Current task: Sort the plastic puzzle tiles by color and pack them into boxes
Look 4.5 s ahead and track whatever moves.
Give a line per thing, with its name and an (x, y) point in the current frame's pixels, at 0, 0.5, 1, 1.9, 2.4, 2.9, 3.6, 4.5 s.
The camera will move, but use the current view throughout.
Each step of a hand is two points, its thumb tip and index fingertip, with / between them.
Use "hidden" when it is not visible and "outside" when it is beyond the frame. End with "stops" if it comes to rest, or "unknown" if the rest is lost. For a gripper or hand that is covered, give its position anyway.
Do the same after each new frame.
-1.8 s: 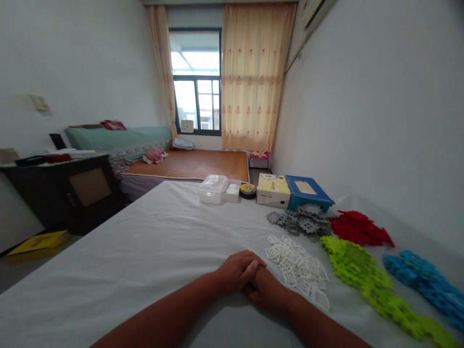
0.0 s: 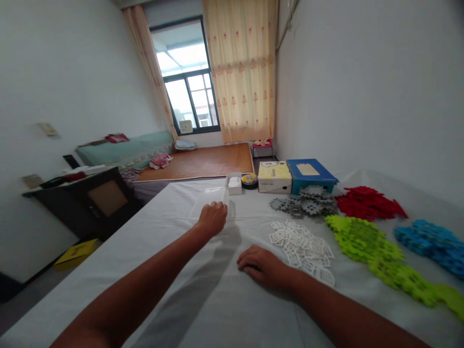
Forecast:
clear plastic container: (213, 205) (220, 236) (233, 253) (252, 255) stops
clear plastic lid: (211, 197) (216, 224) (227, 233) (199, 247) stops
left hand: (222, 217)/(223, 214) (236, 244)/(237, 239) (241, 251)/(243, 245) (172, 246)/(170, 228) (190, 251)/(192, 241) (227, 244)/(228, 234) (230, 247)/(232, 235) (232, 250)/(235, 238)
right hand: (246, 271)/(239, 275) (256, 262)/(248, 263) (247, 265)/(243, 243) (253, 278)/(253, 254) (321, 266)/(314, 243) unknown

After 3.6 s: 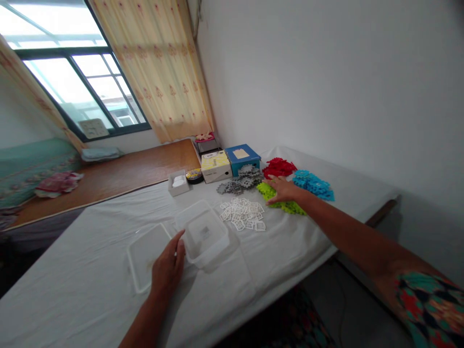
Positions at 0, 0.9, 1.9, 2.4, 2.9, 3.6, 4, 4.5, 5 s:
bunch of lime green tiles: hidden (269, 188) (267, 186) (265, 182) (201, 235) stops
bunch of lime green tiles: hidden hidden hidden (256, 208) (256, 208) (256, 208) (259, 199) (261, 194) (262, 187)
right hand: (268, 204)/(264, 181) (273, 203)/(268, 188) (283, 198)/(270, 191) (262, 189)/(254, 177) (193, 241)/(179, 220) (267, 204)/(258, 193) (266, 202)/(256, 190) (265, 196)/(258, 191) (271, 187)/(264, 180)

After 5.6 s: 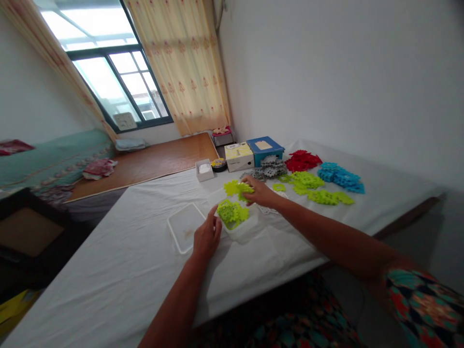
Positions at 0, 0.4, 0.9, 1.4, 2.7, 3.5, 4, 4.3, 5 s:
bunch of lime green tiles: (239, 189) (235, 208) hidden hidden hidden hidden hidden hidden hidden
bunch of lime green tiles: (305, 180) (305, 180) (298, 180) (298, 184) (300, 170) (227, 203) stops
bunch of lime green tiles: hidden hidden hidden hidden (281, 185) (281, 185) (279, 187) (280, 188) (298, 184)
right hand: (244, 195)/(242, 185) (252, 195)/(244, 184) (297, 196)/(291, 174) (299, 193)/(286, 179) (300, 175)/(295, 166) (232, 195)/(227, 192) (267, 180)/(264, 180) (279, 190)/(273, 189) (295, 190)/(295, 173)

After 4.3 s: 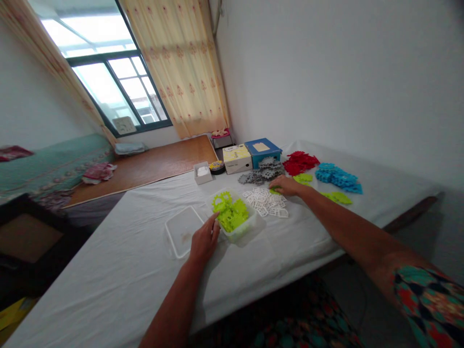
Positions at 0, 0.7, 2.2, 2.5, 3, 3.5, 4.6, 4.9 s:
bunch of lime green tiles: (278, 189) (296, 186) (293, 191) (291, 188) (289, 186) (236, 207) (240, 209) hidden
bunch of lime green tiles: (334, 198) (334, 198) (334, 198) (334, 198) (334, 198) (334, 198) (334, 198) (321, 196)
left hand: (217, 223)/(218, 214) (217, 223)/(218, 213) (217, 223)/(218, 214) (217, 223)/(218, 214) (217, 223)/(218, 214) (216, 224)/(217, 213) (221, 226)/(227, 217) (221, 226)/(227, 217)
right hand: (277, 192)/(271, 190) (293, 191)/(292, 175) (294, 200)/(282, 189) (293, 194)/(286, 188) (291, 190)/(288, 186) (231, 209)/(225, 194) (300, 201)/(301, 181) (309, 207)/(307, 186)

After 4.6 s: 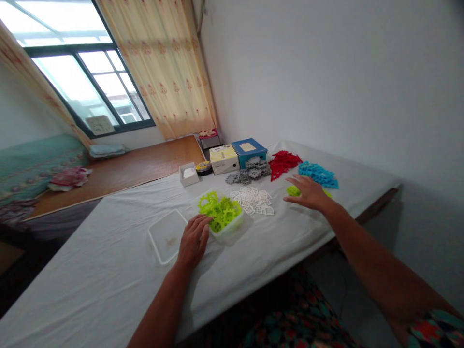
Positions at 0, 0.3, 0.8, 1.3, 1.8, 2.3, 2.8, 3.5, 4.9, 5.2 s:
bunch of lime green tiles: (297, 192) (299, 193) (287, 190) (287, 188) (289, 182) (256, 177) (215, 208) (217, 210) (217, 210) hidden
small stack of lime green tiles: hidden hidden hidden hidden (289, 199) (289, 199) (289, 199) (289, 199) (249, 194) (218, 210)
right hand: (284, 198)/(285, 180) (293, 204)/(291, 184) (283, 194)/(280, 185) (287, 191)/(283, 186) (291, 183)/(287, 177) (255, 179)/(252, 172) (219, 201)/(209, 192) (229, 205)/(220, 203) (246, 202)/(243, 193) (215, 213)/(211, 201)

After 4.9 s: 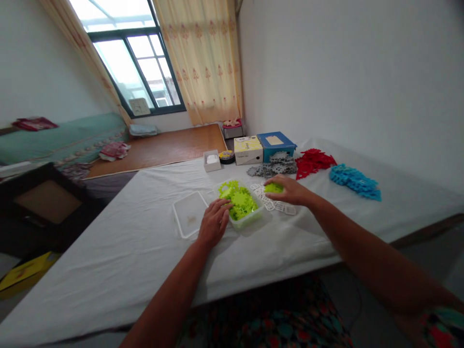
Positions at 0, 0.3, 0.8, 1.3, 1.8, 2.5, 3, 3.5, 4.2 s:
clear plastic lid: (191, 214) (191, 214) (191, 214) (191, 214) (191, 214) (195, 214) (189, 215) (207, 178) (236, 201)
small stack of lime green tiles: (274, 189) (241, 198) (240, 206) (240, 206) hidden hidden hidden hidden hidden
lime green tile: hidden (227, 189) (234, 178) (226, 189) hidden hidden hidden hidden hidden
left hand: (227, 213)/(234, 206) (221, 211)/(226, 202) (229, 217)/(236, 209) (221, 213)/(228, 206) (215, 210)/(222, 203) (206, 226)/(207, 222) (171, 208)/(171, 205) (194, 203)/(192, 204) (243, 229)/(254, 237)
right hand: (268, 195)/(266, 187) (236, 201)/(233, 188) (225, 184)/(226, 175) (236, 196)/(231, 188) (224, 200)/(221, 192) (239, 189)/(232, 184) (272, 193)/(262, 190) (267, 197)/(258, 194) (256, 201)/(253, 191)

